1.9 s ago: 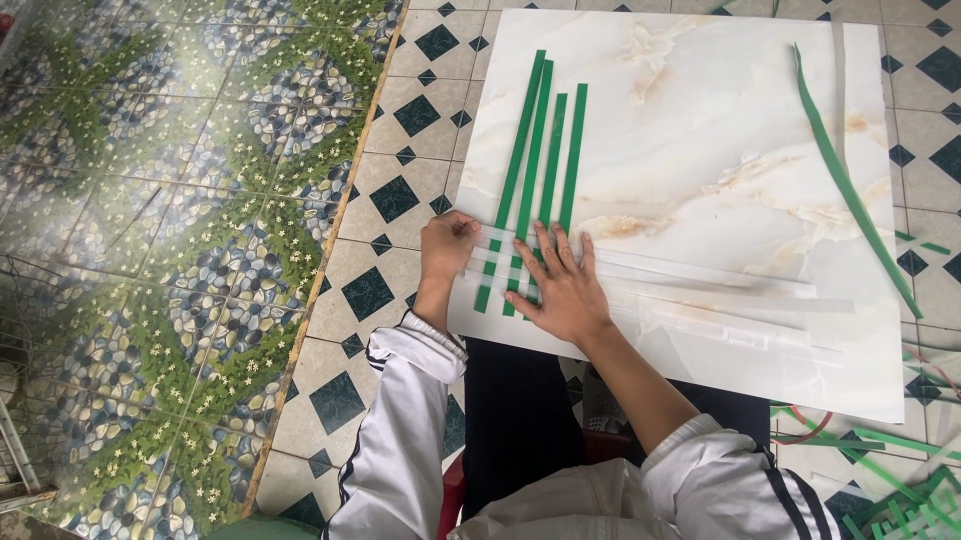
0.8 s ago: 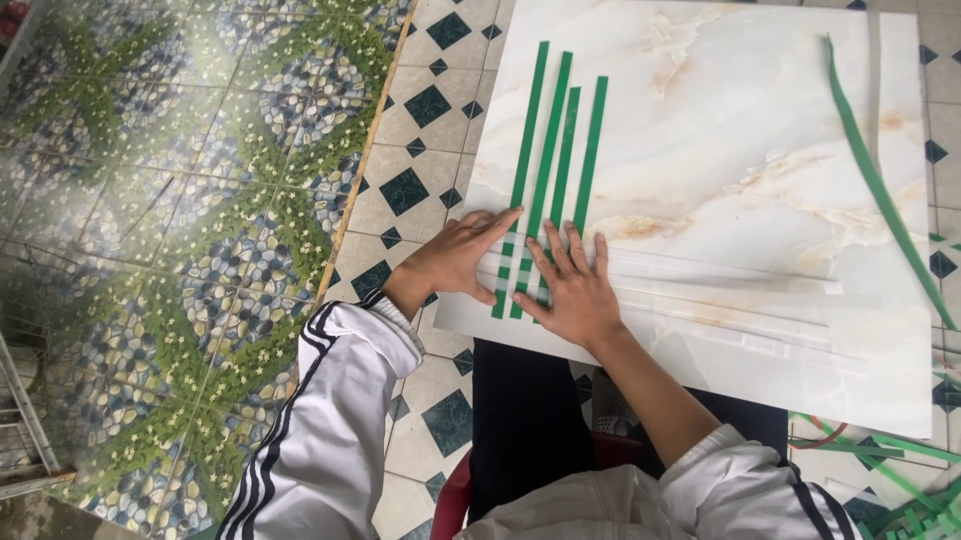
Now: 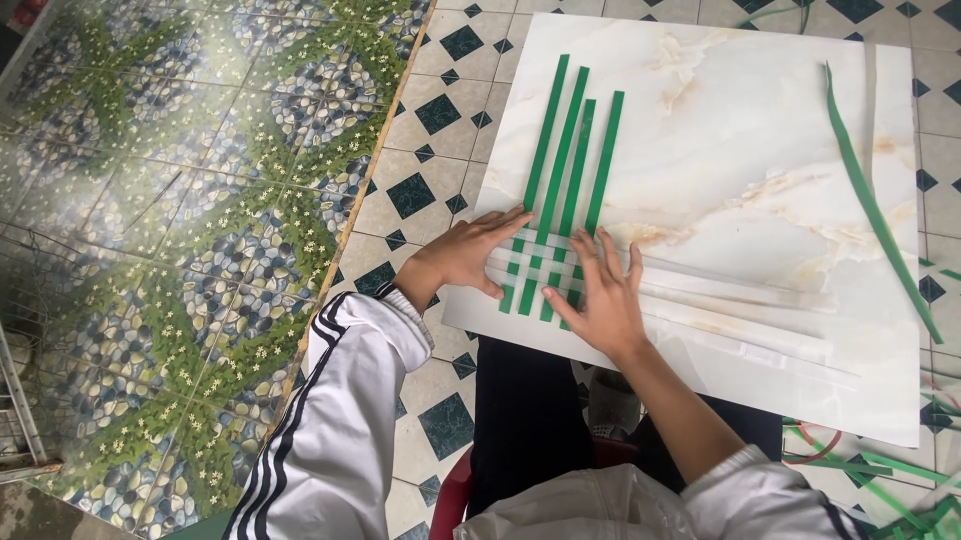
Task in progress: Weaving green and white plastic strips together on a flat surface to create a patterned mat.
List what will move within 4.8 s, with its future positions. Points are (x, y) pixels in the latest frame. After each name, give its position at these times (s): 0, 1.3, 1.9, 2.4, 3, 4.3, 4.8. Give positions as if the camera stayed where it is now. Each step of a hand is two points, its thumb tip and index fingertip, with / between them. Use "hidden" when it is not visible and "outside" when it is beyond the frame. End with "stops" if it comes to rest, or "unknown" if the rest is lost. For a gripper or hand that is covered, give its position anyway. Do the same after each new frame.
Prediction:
left hand: (501, 300)/(532, 213) (499, 304)/(534, 202) (504, 303)/(539, 201) (506, 302)/(547, 206) (509, 301)/(552, 212) stops
right hand: (541, 292)/(571, 237) (561, 326)/(581, 224) (557, 324)/(574, 224) stops

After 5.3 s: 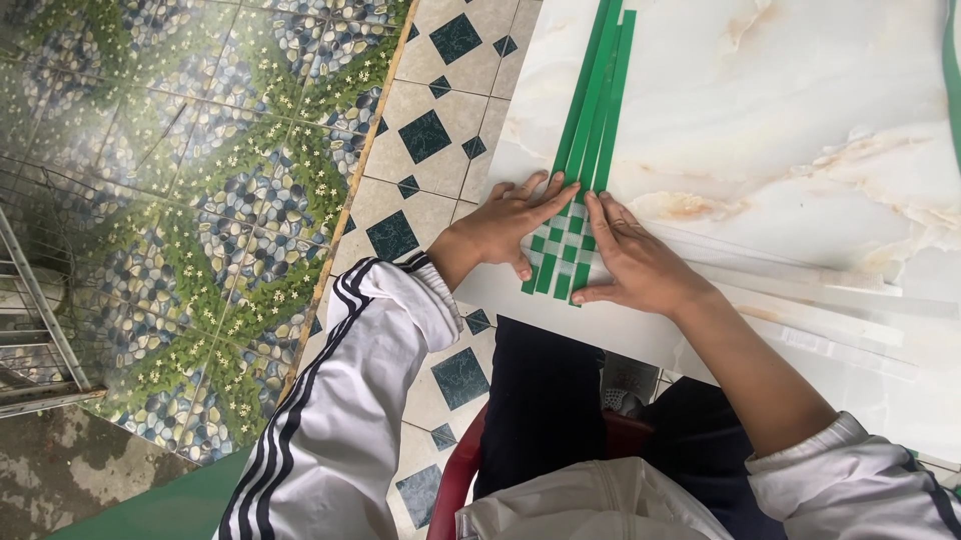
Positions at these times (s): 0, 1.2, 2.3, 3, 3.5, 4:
left hand: (527, 281)/(578, 185) (527, 279)/(568, 187) (531, 281)/(566, 197) (550, 286)/(569, 193) stops
right hand: (570, 306)/(592, 193) (571, 303)/(574, 209) (570, 298)/(564, 221) (571, 299)/(566, 221) (571, 300)/(567, 221) (570, 301)/(573, 209)

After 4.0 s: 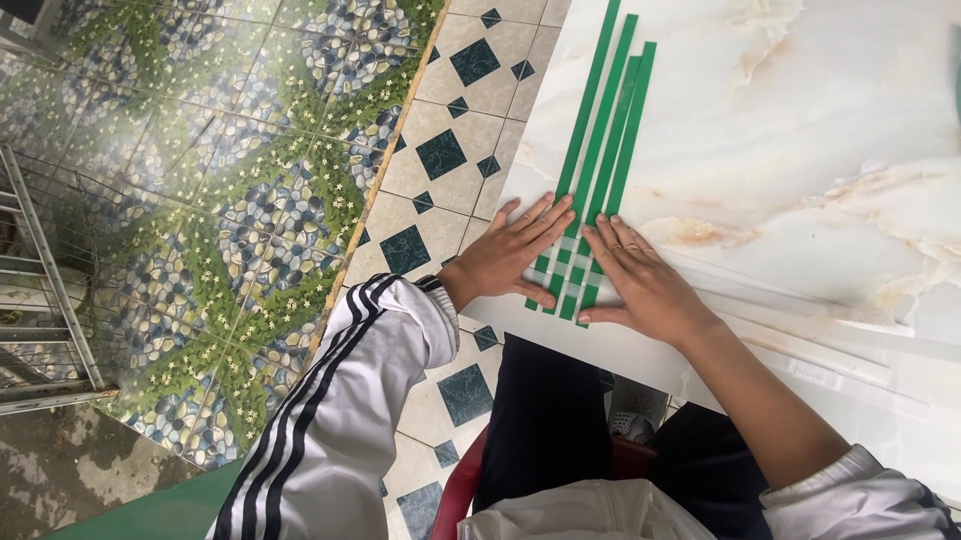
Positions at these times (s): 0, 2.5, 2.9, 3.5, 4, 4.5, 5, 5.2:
left hand: (559, 313)/(576, 215) outside outside (678, 406)/(666, 408) (607, 271)/(571, 217) (600, 259)/(562, 211) (535, 227)/(531, 195) (548, 284)/(517, 185)
right hand: (577, 323)/(582, 233) outside/(942, 381) (922, 376)/(873, 379) (758, 336)/(774, 321) (593, 278)/(636, 224) (583, 289)/(635, 224) (583, 295)/(638, 223) (574, 327)/(627, 226)

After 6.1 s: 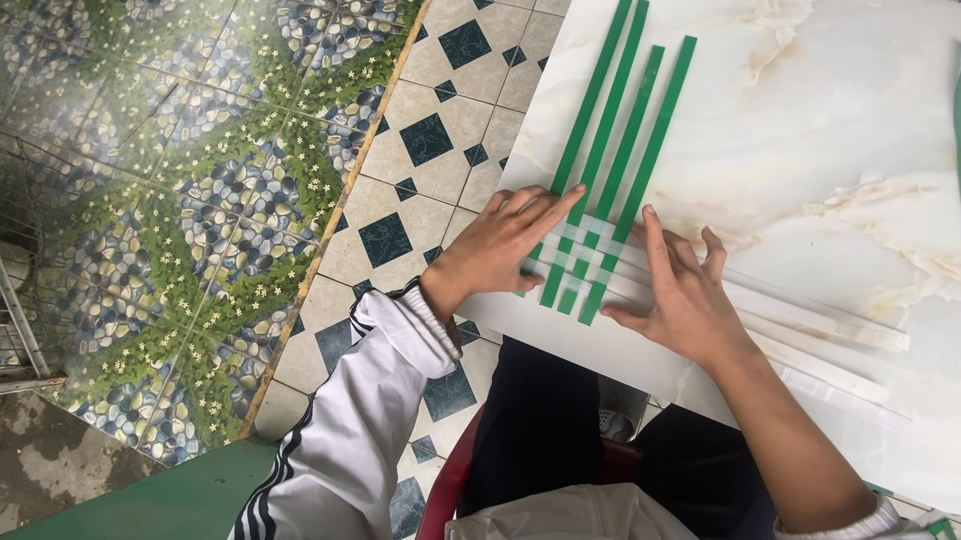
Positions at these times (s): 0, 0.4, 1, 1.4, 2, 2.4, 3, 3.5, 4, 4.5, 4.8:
long green plastic strip: (958, 172) (958, 172) (958, 172) (958, 172) (958, 172) outside outside (864, 213) (705, 193) (696, 188) (695, 184)
single white plastic strip: outside outside outside outside outside (936, 195) (929, 214) stops
left hand: (534, 283)/(581, 188) (535, 281)/(584, 187) (535, 282)/(582, 183) (541, 277)/(554, 176) (572, 417)/(580, 417) (639, 449)/(645, 442) (637, 444)/(644, 439) (637, 449)/(644, 441) (633, 441)/(641, 430) stops
right hand: (611, 312)/(648, 208) (615, 307)/(649, 207) (616, 304)/(653, 205) (635, 305)/(706, 195) outside (930, 291)/(932, 294) outside (779, 268)/(766, 262) (677, 230)/(687, 208) (673, 225)/(682, 202) (669, 221)/(682, 200)

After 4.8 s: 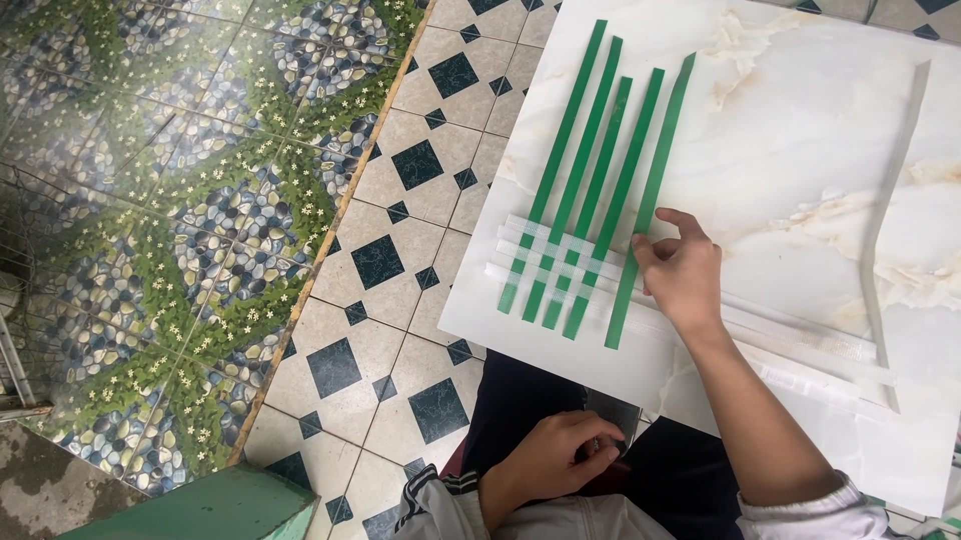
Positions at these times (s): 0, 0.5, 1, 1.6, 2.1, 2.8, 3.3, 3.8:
long green plastic strip: (649, 201) (683, 187) (942, 203) (785, 119) (709, 102) (695, 113) (668, 121) (688, 134)
left hand: (615, 453)/(622, 441) (614, 453)/(622, 441) (614, 455)/(622, 445) (608, 306)/(604, 271) (612, 312)/(618, 270) stops
right hand: (641, 238)/(653, 217) (672, 240)/(671, 238) (890, 209)/(840, 238) (758, 159)/(744, 166) (695, 149)/(685, 159) (677, 168)/(685, 162) (649, 185)/(655, 184) (646, 259)/(661, 212)

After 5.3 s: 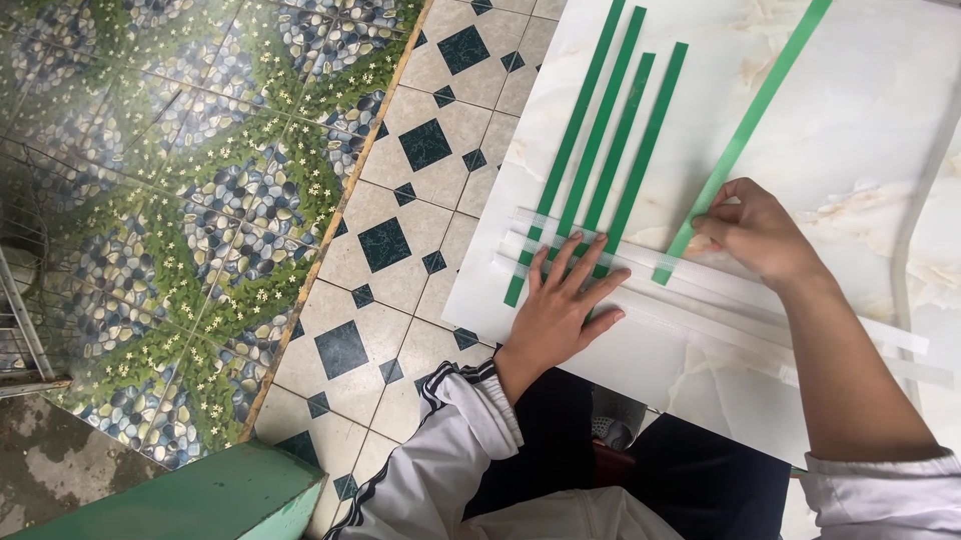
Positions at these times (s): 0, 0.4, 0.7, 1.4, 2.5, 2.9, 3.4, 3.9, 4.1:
long green plastic strip: (755, 112) (766, 124) (738, 128) (747, 133) (752, 155) (739, 162) (718, 164) (667, 170) (669, 170)
left hand: (624, 310)/(628, 270) (623, 310)/(616, 289) (621, 308)/(615, 292) (609, 296)/(611, 293) (614, 312)/(610, 301) stops
right hand: (700, 225)/(712, 213) (714, 239)/(724, 222) (709, 240)/(709, 234) (684, 245)/(692, 236) (702, 256)/(702, 243) (695, 264)/(690, 253) (686, 240)/(695, 239) (651, 246)/(675, 245) (633, 296)/(661, 206)

